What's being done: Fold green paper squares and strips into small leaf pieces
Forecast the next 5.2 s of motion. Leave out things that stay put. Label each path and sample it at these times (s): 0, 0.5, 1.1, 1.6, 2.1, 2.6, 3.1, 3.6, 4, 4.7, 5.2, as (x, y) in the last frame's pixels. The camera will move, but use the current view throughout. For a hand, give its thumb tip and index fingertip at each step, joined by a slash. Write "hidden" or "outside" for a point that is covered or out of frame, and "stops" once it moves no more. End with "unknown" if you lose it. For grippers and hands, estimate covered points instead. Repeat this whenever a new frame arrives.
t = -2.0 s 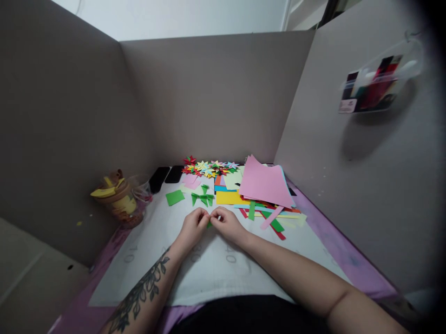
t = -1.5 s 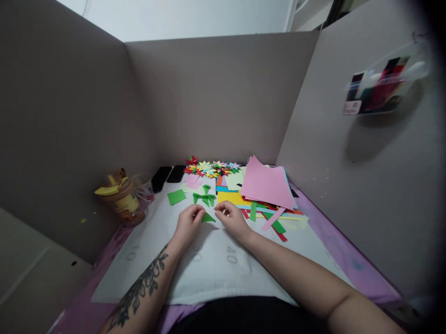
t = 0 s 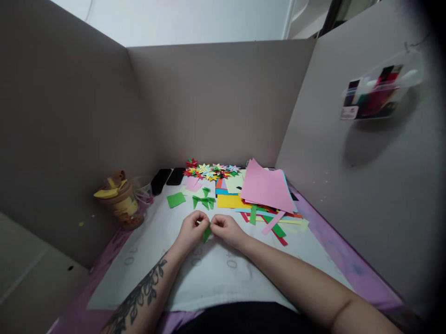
folded green paper leaf: (207, 234) (209, 219) (213, 193) stops
green paper square: (176, 199) (176, 199) (176, 199) (176, 199) (178, 199) (178, 197) (179, 198) (192, 191) (213, 214) (206, 208) (210, 212)
green paper square: hidden hidden hidden hidden hidden hidden hidden (193, 191) (216, 214) (222, 207) (239, 196)
left hand: (207, 221)/(208, 223) (180, 204)/(181, 206) (190, 206)/(190, 207) (175, 204)/(178, 202) (180, 203)/(177, 204) (178, 201)/(177, 205) (178, 204)/(177, 204) (184, 192)/(184, 192) (206, 213)/(198, 210) (201, 209)/(200, 213) (205, 214)/(201, 213)
right hand: (212, 228)/(215, 231) (215, 216)/(218, 220) (214, 191)/(214, 190) (217, 188)/(214, 189) (218, 229)/(216, 230) (217, 228)/(216, 229) (218, 228)/(215, 229) (218, 220)/(214, 217) (218, 216)/(222, 219) (230, 204)/(235, 212) (224, 218)/(217, 216)

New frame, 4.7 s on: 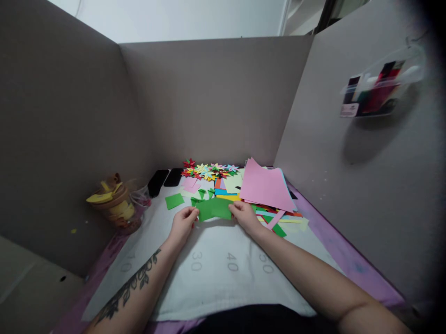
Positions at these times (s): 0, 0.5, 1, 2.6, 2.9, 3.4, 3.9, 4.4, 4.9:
green paper square: (205, 210) (209, 214) (213, 210) (215, 216) (216, 198) (215, 206) (216, 213) (216, 213) (216, 209)
green paper square: (222, 208) (238, 196) stops
left hand: (200, 211)/(199, 215) (204, 216)/(200, 215) (205, 206)/(203, 206) (180, 172)/(180, 167) (201, 192)/(205, 195) (205, 199)/(202, 198) (173, 185)/(174, 178) (168, 180)/(169, 172) (174, 173)/(175, 168)
right hand: (229, 205)/(234, 213) (224, 220)/(217, 218) (222, 215)/(216, 216) (224, 218)/(219, 218) (227, 202)/(222, 202) (227, 209)/(221, 210) (226, 215)/(220, 215) (225, 216)/(220, 216) (222, 213)/(217, 214)

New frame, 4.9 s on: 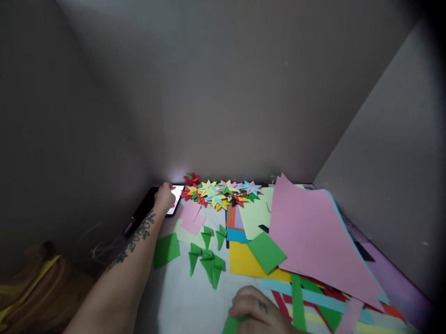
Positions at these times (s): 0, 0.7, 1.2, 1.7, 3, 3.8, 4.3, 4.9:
green paper square: (233, 326) (233, 326) outside (232, 326) (225, 294) (236, 283) (235, 294) (235, 290)
left hand: (169, 196)/(172, 187) (168, 195)/(171, 185) (170, 205)/(175, 199) (175, 211)/(175, 210) (225, 289)/(224, 279) (216, 280)/(215, 284) (178, 213)/(157, 199) (185, 195)/(168, 190)
right hand: (244, 332)/(235, 327) outside outside (249, 317)/(245, 326) (246, 301)/(242, 306) (246, 284)/(257, 291) (246, 293)/(256, 299) (247, 290)/(254, 296)

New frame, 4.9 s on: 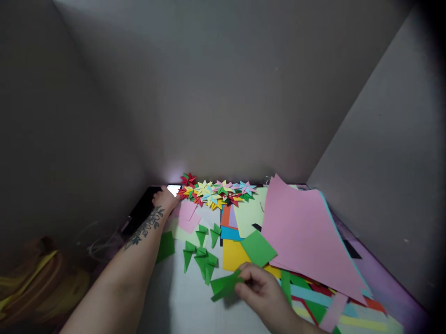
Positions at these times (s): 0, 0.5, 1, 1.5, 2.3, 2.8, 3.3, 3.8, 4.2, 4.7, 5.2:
green paper square: (226, 285) (226, 282) outside outside outside outside outside outside outside outside outside
left hand: (182, 195)/(165, 190) (171, 202)/(165, 194) outside outside outside outside outside outside outside outside outside
right hand: (237, 285)/(244, 290) (235, 284)/(243, 289) outside outside outside outside outside outside outside outside outside

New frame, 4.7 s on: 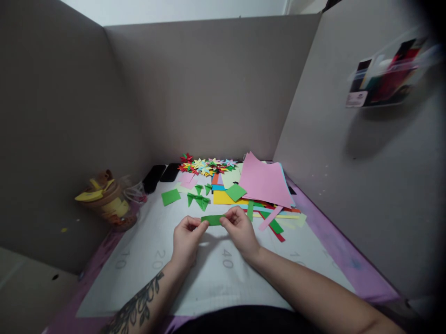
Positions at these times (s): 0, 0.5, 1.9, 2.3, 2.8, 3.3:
left hand: (207, 222)/(200, 227) (210, 225)/(202, 220) (215, 229)/(208, 214) (212, 226)/(206, 213) (212, 226)/(206, 217) (207, 230)/(209, 222)
right hand: (221, 218)/(227, 217) (224, 216)/(230, 217) (219, 220)/(221, 224) (216, 221)/(216, 221) (229, 205)/(230, 211) (224, 220)/(222, 220)

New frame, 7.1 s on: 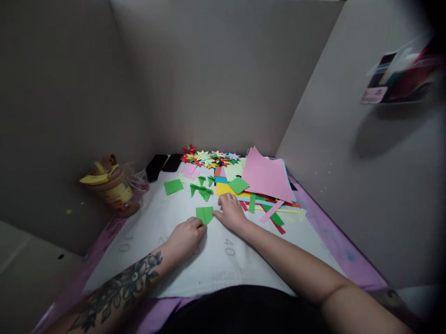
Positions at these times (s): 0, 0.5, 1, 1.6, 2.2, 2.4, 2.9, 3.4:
left hand: (200, 234)/(206, 232) (196, 226)/(204, 223) (201, 217)/(200, 221) (201, 215)/(199, 220) (197, 216)/(198, 213) (195, 215)/(198, 213) (193, 215)/(199, 213) (193, 211)/(198, 211)
right hand: (215, 213)/(218, 207) (216, 226)/(204, 223) (216, 227)/(206, 227) (215, 227)/(204, 226) (212, 227)/(200, 223) (211, 226)/(199, 224) (213, 227)/(206, 228) (216, 222)/(206, 222)

